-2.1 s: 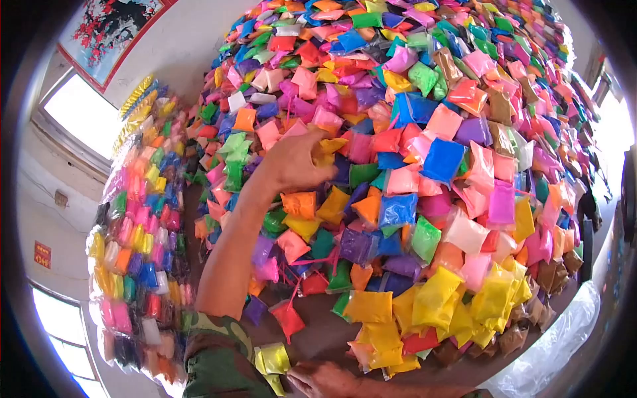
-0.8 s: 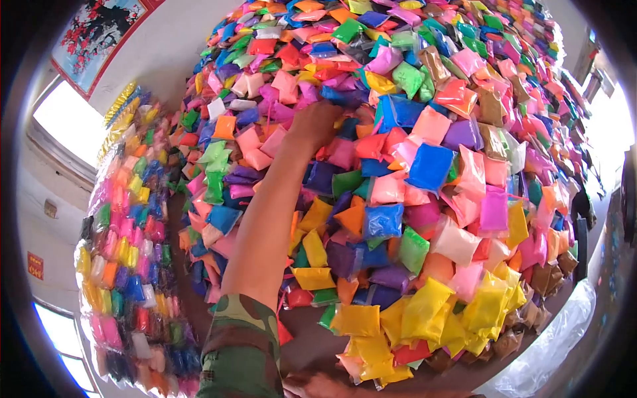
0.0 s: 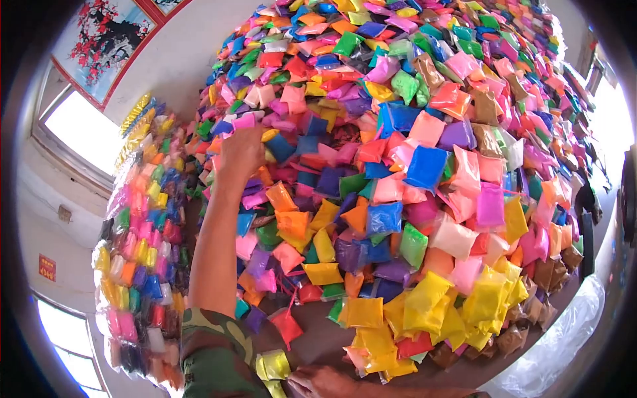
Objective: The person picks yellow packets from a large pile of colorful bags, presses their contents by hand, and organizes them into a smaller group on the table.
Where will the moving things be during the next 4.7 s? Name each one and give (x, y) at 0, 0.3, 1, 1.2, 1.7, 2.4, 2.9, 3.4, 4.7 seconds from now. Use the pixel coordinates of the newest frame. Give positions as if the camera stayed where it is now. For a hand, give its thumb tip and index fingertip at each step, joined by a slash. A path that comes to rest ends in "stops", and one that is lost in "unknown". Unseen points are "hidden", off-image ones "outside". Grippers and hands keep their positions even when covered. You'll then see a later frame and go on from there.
pale yellow packet: hidden (248, 142) (269, 143) (276, 143) (252, 343) outside outside outside outside
left hand: (260, 143)/(259, 138) (245, 155)/(237, 152) (269, 155)/(274, 140) (272, 150)/(272, 137) (237, 345)/(248, 344) outside outside outside outside
right hand: (295, 387)/(290, 377) (294, 386)/(290, 377) (296, 384)/(292, 376) (295, 385)/(293, 379) (292, 380)/(288, 366) outside outside outside outside

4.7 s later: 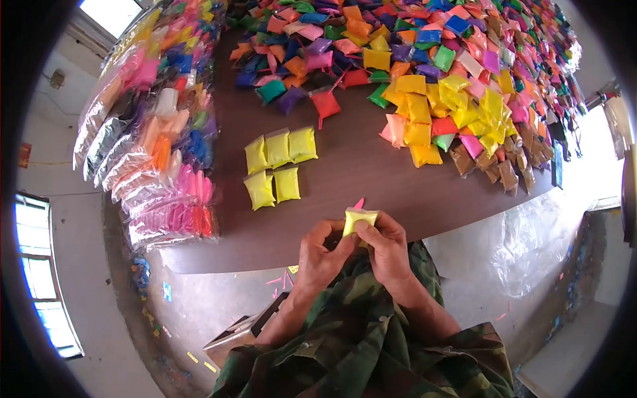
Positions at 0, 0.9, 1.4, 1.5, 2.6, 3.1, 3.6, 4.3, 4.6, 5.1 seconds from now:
pale yellow packet: (359, 221) (360, 226) (379, 211) (384, 209) (389, 210) (390, 206) (386, 199) (381, 198) (381, 199) (390, 192)
pink plastic tool: (358, 205) (358, 205) (358, 205) (350, 214) (356, 214) (356, 216) (338, 205) (331, 198) stops
left hand: (354, 236)/(350, 228) (349, 234)/(350, 228) (350, 232)/(341, 221) (346, 229)/(339, 218) (345, 223)/(343, 220) (345, 224)/(341, 223) (331, 218)/(327, 219) (328, 213)/(325, 201) stops
right hand: (363, 221)/(355, 216) (363, 221)/(355, 215) (377, 212)/(392, 190) (382, 212)/(398, 189) (383, 235)/(389, 211) (370, 248)/(384, 212) (366, 240)/(381, 203) (376, 229)/(384, 194) (375, 231)/(383, 196) (378, 241)/(386, 204)

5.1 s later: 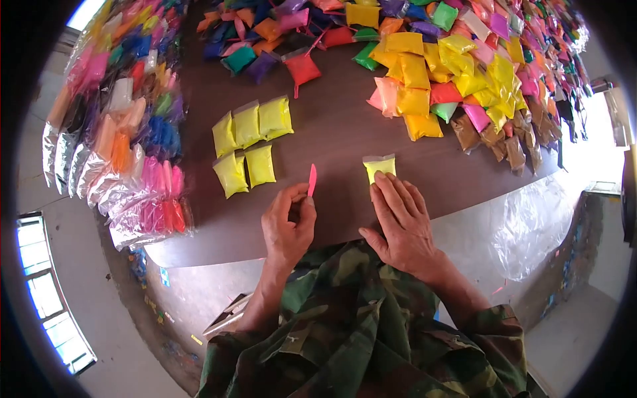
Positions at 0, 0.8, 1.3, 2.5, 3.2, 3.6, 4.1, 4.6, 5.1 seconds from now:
pale yellow packet: (380, 172) (389, 174) (389, 182) (384, 187) (384, 184) (386, 184) (381, 185) (382, 192) (384, 195)
pink plastic tool: (312, 183) (315, 191) (325, 198) (355, 194) (368, 177) (380, 173) (362, 186) (350, 176) (361, 183)
left hand: (308, 197)/(306, 186) (311, 208)/(309, 192) (315, 213)/(318, 199) (347, 202)/(347, 191) (361, 181)/(358, 180) (375, 170)/(372, 168) (352, 187)/(350, 185) (344, 183)/(342, 184) (356, 190)/(353, 191)
right hand: (367, 229)/(376, 187) (388, 194)/(392, 173) (403, 188)/(409, 168) (380, 220)/(383, 194) (379, 201)/(379, 189) (379, 201)/(380, 187) (384, 201)/(383, 187) (391, 205)/(392, 192) (388, 205)/(392, 194)

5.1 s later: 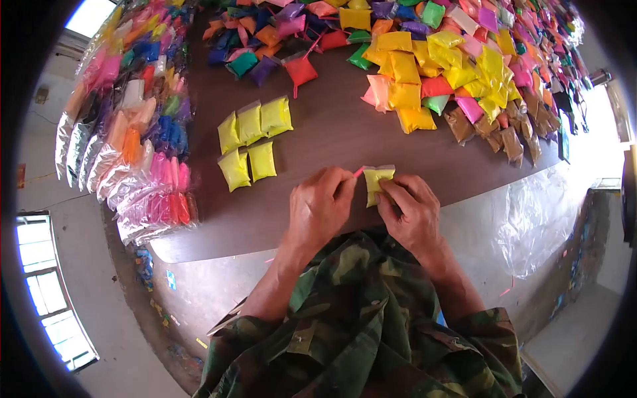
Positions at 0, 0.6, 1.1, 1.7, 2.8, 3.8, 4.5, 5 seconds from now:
pale yellow packet: (378, 185) (376, 186) (372, 189) (371, 190) (366, 189) (296, 158) (285, 152) (285, 152)
pink plastic tool: (356, 174) (359, 193) (348, 188) (337, 183) (323, 197) (311, 214) stops
left hand: (351, 181)/(349, 181) (355, 200)/(350, 196) (356, 202)/(351, 203) (333, 192)/(329, 192) (317, 204)/(316, 199) (272, 219)/(267, 210) (268, 215)/(262, 205) (316, 33)/(310, 26)
right hand: (383, 195)/(386, 183) (388, 201)/(381, 187) (380, 203)/(378, 188) (377, 202)/(378, 187) (365, 223)/(368, 195) (302, 175)/(295, 162) (311, 163)/(308, 151) (413, 170)/(418, 164)

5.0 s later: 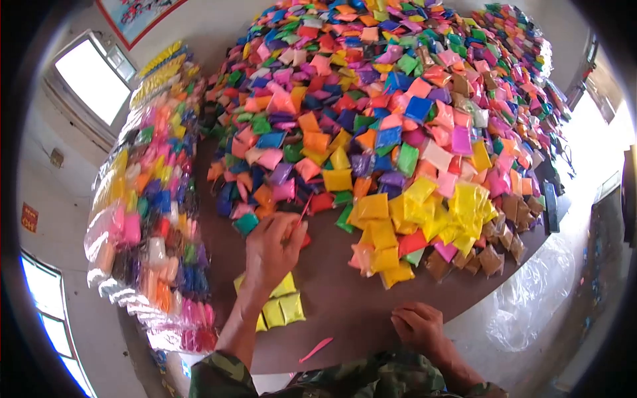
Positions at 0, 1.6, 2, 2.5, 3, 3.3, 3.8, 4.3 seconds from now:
pale yellow packet: hidden hidden (341, 83) (299, 100) (365, 317) (356, 309) (385, 311) (348, 338)
pale yellow packet: hidden hidden (350, 100) (328, 113) (355, 326) (345, 324) (332, 274) (332, 274)

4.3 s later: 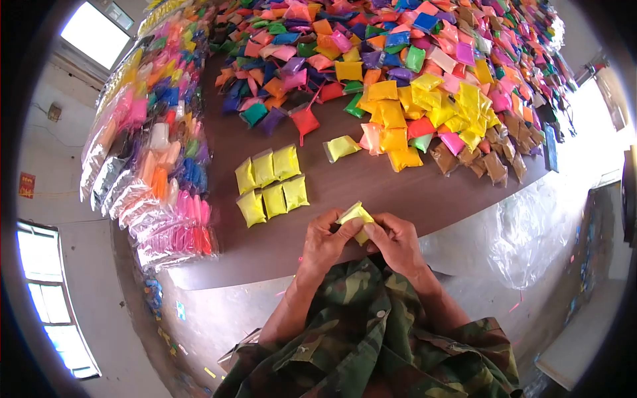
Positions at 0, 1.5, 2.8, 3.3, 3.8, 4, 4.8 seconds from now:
pale yellow packet: (356, 222) (360, 240) (356, 227) (362, 230) (364, 230) (364, 224) (362, 217)
left hand: (357, 220)/(357, 220) (355, 231)/(353, 233) (353, 232)/(353, 231) (355, 230)/(356, 230) (356, 229)/(356, 227) (355, 225)/(352, 223) (353, 227)/(356, 228)
right hand: (366, 227)/(362, 221) (361, 240)/(360, 247) (362, 234)/(359, 229) (367, 224)/(365, 229) (368, 227)/(364, 227) (365, 225)/(361, 223) (366, 223)/(363, 220)

